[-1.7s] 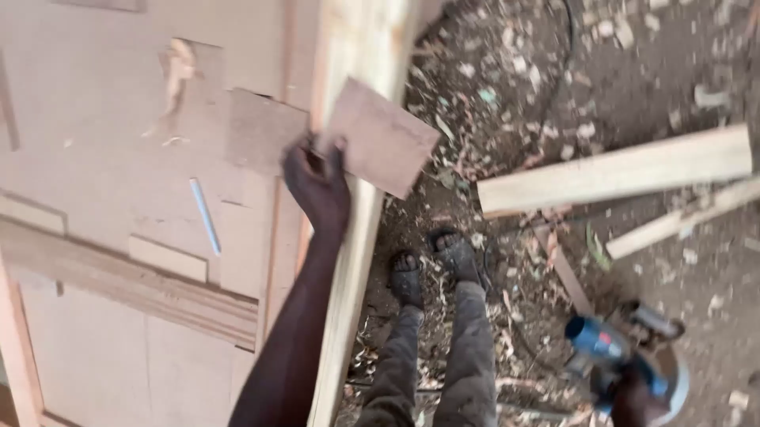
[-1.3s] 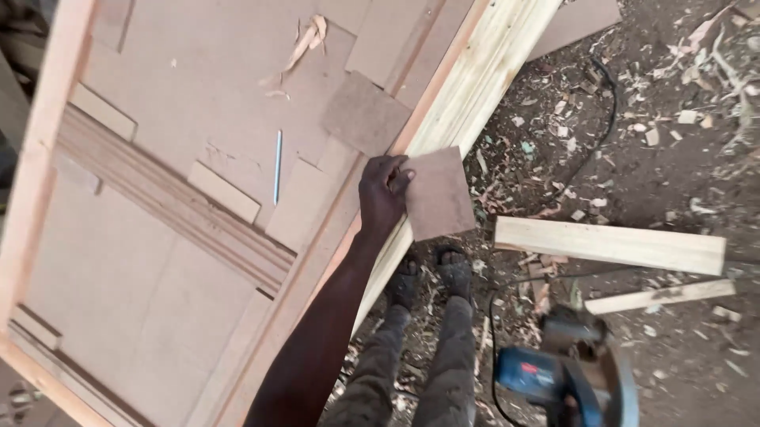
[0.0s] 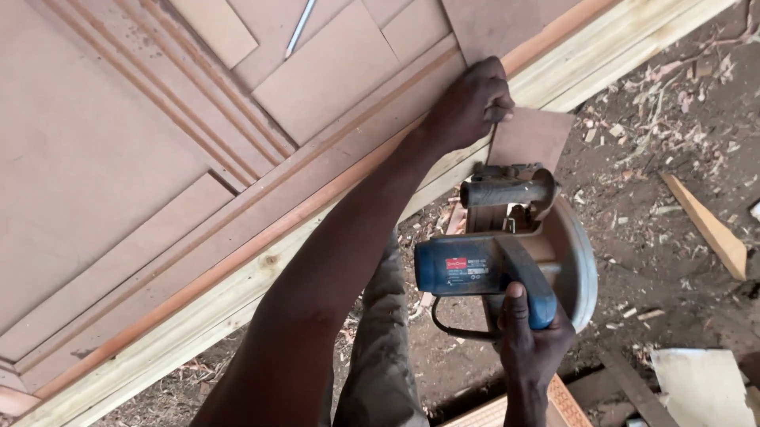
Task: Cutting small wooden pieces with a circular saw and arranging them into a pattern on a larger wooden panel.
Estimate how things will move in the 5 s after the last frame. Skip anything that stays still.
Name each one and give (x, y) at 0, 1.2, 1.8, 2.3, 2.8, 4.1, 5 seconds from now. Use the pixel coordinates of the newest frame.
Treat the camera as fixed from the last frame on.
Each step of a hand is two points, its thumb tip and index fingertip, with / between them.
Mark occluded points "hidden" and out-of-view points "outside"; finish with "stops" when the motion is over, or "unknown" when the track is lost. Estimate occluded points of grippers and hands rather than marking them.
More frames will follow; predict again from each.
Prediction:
blue circular saw: (511, 259) (494, 234) (502, 205) (505, 190) (508, 189) (512, 338) (540, 311)
brown square fibreboard piece: (530, 142) (531, 133) (539, 119) (544, 113) (541, 112) (567, 129) (518, 134)
left hand: (509, 114)/(504, 114) (500, 108)/(509, 113) (490, 105)/(510, 111) (497, 109)/(510, 115) (511, 113)/(514, 115) (561, 47)/(558, 56) (504, 103)/(501, 89)
right hand: (514, 286)/(508, 300) (505, 257)/(490, 281) (515, 229)/(498, 263) (518, 211)/(501, 248) (520, 206)/(502, 243) (510, 355)/(512, 374) (527, 352)/(527, 347)

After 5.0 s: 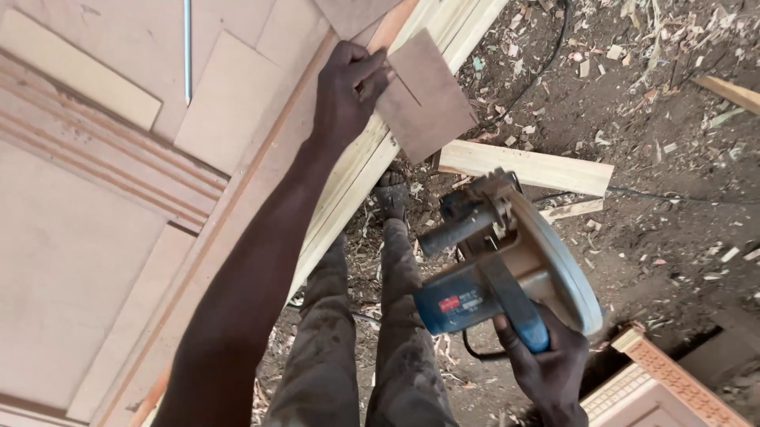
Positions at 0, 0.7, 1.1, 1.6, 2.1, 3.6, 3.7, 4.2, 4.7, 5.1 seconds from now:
blue circular saw: (508, 273) (420, 231) (405, 218) (389, 199) (372, 183) (491, 291) (491, 296) (476, 286) (472, 296) (492, 300)
brown square fibreboard piece: (423, 96) (433, 98) (436, 91) (442, 80) (442, 68) (442, 125) (436, 129) (294, 82) (233, 71) (233, 71)
brown square fibreboard piece: (356, 12) (356, 12) (356, 12) (356, 12) (356, 12) (356, 12) (356, 12) (356, 12) outside (410, 80)
left hand: (392, 71)/(386, 59) (393, 83)/(387, 85) (391, 81)/(388, 92) (377, 86)/(377, 87) (383, 83)/(408, 74) (392, 131)/(428, 110) (385, 154)/(411, 117) (271, 101)/(274, 113) outside (376, 43)/(391, 27)
right hand: (499, 321)/(508, 316) (428, 264)/(439, 286) (412, 245)/(423, 266) (396, 222)/(407, 255) (379, 201)/(393, 236) (495, 301)/(498, 325) (494, 302)/(496, 319) (476, 293)/(487, 303) (471, 308)/(486, 311) (489, 320)/(490, 329)

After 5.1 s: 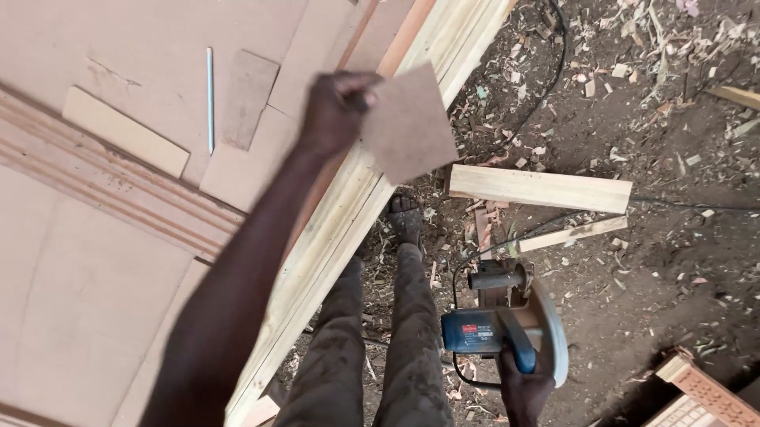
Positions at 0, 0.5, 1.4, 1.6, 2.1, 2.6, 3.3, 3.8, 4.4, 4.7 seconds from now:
blue circular saw: (506, 329) (482, 301) (391, 258) (383, 253) (372, 235) (363, 218) (365, 208) (384, 219) (482, 328) (514, 350)
brown square fibreboard piece: (407, 123) (427, 149) (434, 138) (435, 134) (439, 125) (444, 115) (449, 108) (438, 112) (443, 151) (454, 116)
left hand: (373, 95)/(385, 81) (387, 125)/(389, 117) (387, 127)/(379, 136) (378, 129)/(382, 134) (384, 125)/(380, 136) (395, 120)/(396, 127) (413, 117)/(410, 119) (391, 131)/(384, 120) (400, 130)/(390, 123) (437, 139)/(433, 121)
right hand: (504, 349)/(506, 359) (482, 348)/(494, 363) (399, 281)/(406, 308) (389, 276)/(400, 305) (377, 255)/(390, 292) (368, 235)/(382, 271) (370, 220)/(386, 257) (383, 239)/(402, 255) (481, 353)/(494, 369) (519, 368)/(527, 380)

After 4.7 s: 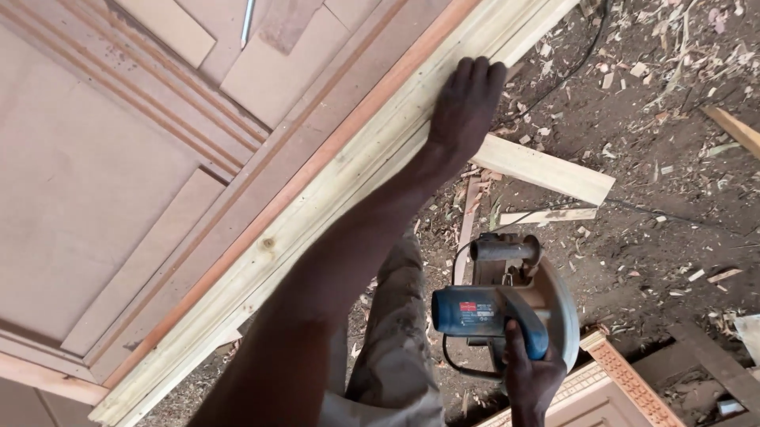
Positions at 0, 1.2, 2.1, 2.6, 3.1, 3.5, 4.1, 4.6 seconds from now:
blue circular saw: (508, 308) (505, 246) (447, 226) (432, 215) (420, 189) (417, 177) (446, 197) (500, 289)
brown square fibreboard piece: (508, 74) (449, 98) (438, 107) (435, 102) (433, 85) (435, 79) (434, 90) (456, 117)
left hand: (487, 94)/(493, 73) (431, 92)/(424, 65) (437, 91)/(446, 77) (444, 89)/(438, 89) (427, 90)/(432, 92) (438, 91)/(437, 88) (405, 80)/(458, 45) (453, 151)/(487, 105)
right hand: (512, 325)/(513, 336) (499, 291)/(510, 300) (454, 257)/(458, 269) (441, 242)/(444, 262) (431, 209)/(438, 238) (428, 198)/(436, 224) (448, 227)/(462, 233) (498, 309)/(509, 302)

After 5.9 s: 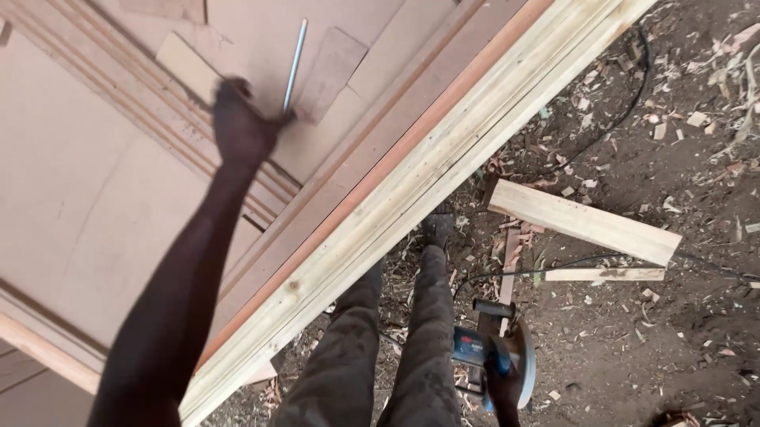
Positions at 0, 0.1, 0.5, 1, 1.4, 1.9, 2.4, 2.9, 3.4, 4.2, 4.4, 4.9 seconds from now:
blue circular saw: (496, 353) (498, 352) (498, 346) (503, 349) (519, 343) (500, 339) (449, 306) (413, 311) (399, 301) (385, 273) (382, 270) (380, 259)
light tan rectangular board piece: (316, 136) (316, 136) (298, 111) (417, 151) (423, 150) (441, 171) (432, 178) (434, 185) (439, 180) (448, 162) (450, 159) (446, 149)
left hand: (296, 112)/(248, 90) (315, 154)/(269, 129) (282, 130)/(267, 120) (416, 197)/(400, 191) (398, 132)/(373, 102) (429, 152)/(405, 125) (406, 150)/(407, 145) (409, 154)/(402, 159) (409, 151)/(404, 156) (417, 150)/(420, 143) (418, 149)/(423, 136) (408, 143)/(422, 134)
right hand: (487, 359)/(486, 365) (487, 361)/(487, 366) (488, 357)/(494, 355) (500, 361)/(502, 366) (513, 373)/(521, 371) (488, 393)/(495, 397) (446, 354)/(464, 349) (412, 351)/(421, 368) (400, 333)/(413, 358) (384, 298)/(401, 329) (382, 292)/(399, 327) (383, 275)/(398, 308)

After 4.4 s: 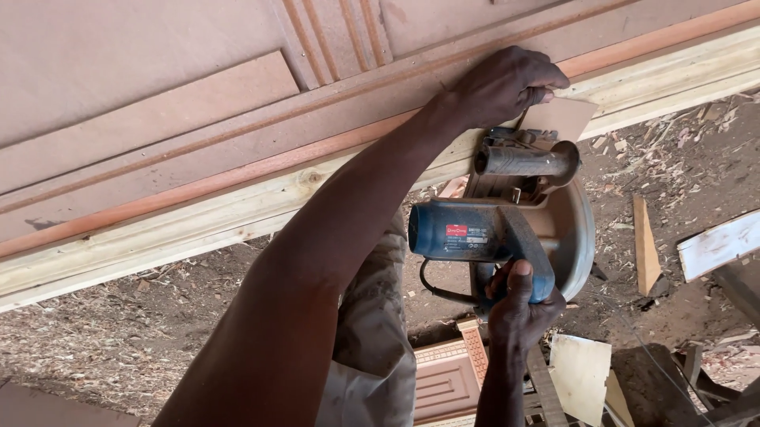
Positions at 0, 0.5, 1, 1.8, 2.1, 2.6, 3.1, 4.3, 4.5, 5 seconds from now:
blue circular saw: (506, 229) (514, 219) (500, 286) (492, 313) (514, 308) (529, 275) (525, 259) (544, 225) (547, 218) (547, 212)
light tan rectangular board piece: (559, 119) (565, 108) (552, 143) (545, 129) (565, 144) (575, 136) (577, 128) (592, 109) (594, 105) (594, 99)
left hand: (548, 93)/(566, 84) (543, 80)/(567, 81) (532, 88)/(559, 81) (594, 78)/(609, 45) (576, 85)/(575, 85) (600, 92)/(601, 84) (597, 84)/(583, 90) (601, 97)/(599, 89) (600, 97)/(600, 88) (584, 78)/(604, 81)
right hand: (525, 261)/(498, 287) (533, 245)/(507, 271) (504, 315)/(508, 314) (493, 337)/(482, 348) (513, 338)/(499, 349) (539, 318)/(525, 314) (541, 298)/(514, 312) (562, 254)/(535, 277) (567, 247)/(541, 268) (570, 239)/(542, 266)

